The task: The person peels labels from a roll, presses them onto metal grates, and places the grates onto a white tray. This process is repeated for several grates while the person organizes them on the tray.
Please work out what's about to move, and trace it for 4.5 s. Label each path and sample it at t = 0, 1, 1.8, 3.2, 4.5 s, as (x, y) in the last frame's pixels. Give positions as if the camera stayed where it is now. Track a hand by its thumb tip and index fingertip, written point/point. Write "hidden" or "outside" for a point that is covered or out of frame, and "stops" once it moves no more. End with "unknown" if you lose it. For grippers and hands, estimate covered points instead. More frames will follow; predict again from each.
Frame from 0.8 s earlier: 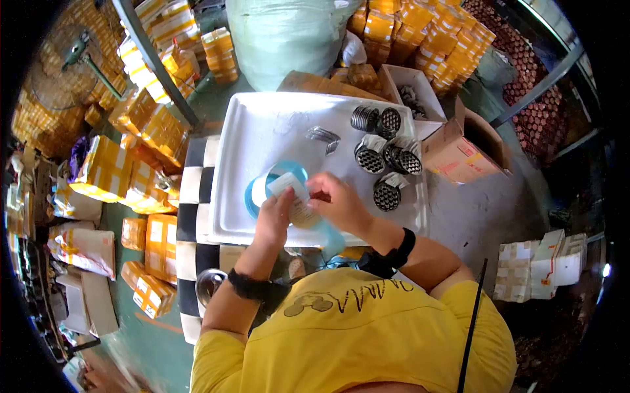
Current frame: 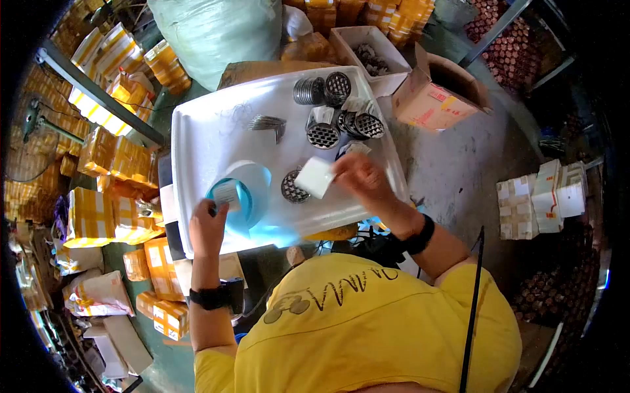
white adhesive label: (315, 177) (349, 157) (305, 179) (293, 198) (279, 194)
round perforated metal grate: (295, 186) (298, 192) (289, 214) (283, 228) (280, 230)
left hand: (224, 208)/(215, 204) (281, 187)/(284, 183) (285, 201)/(291, 193) (277, 210)/(289, 200) (268, 217)/(280, 202)
right hand: (336, 178)/(336, 171) (366, 157)/(361, 151) (317, 174)/(315, 170) (312, 200)/(292, 206) (288, 197)/(287, 188)

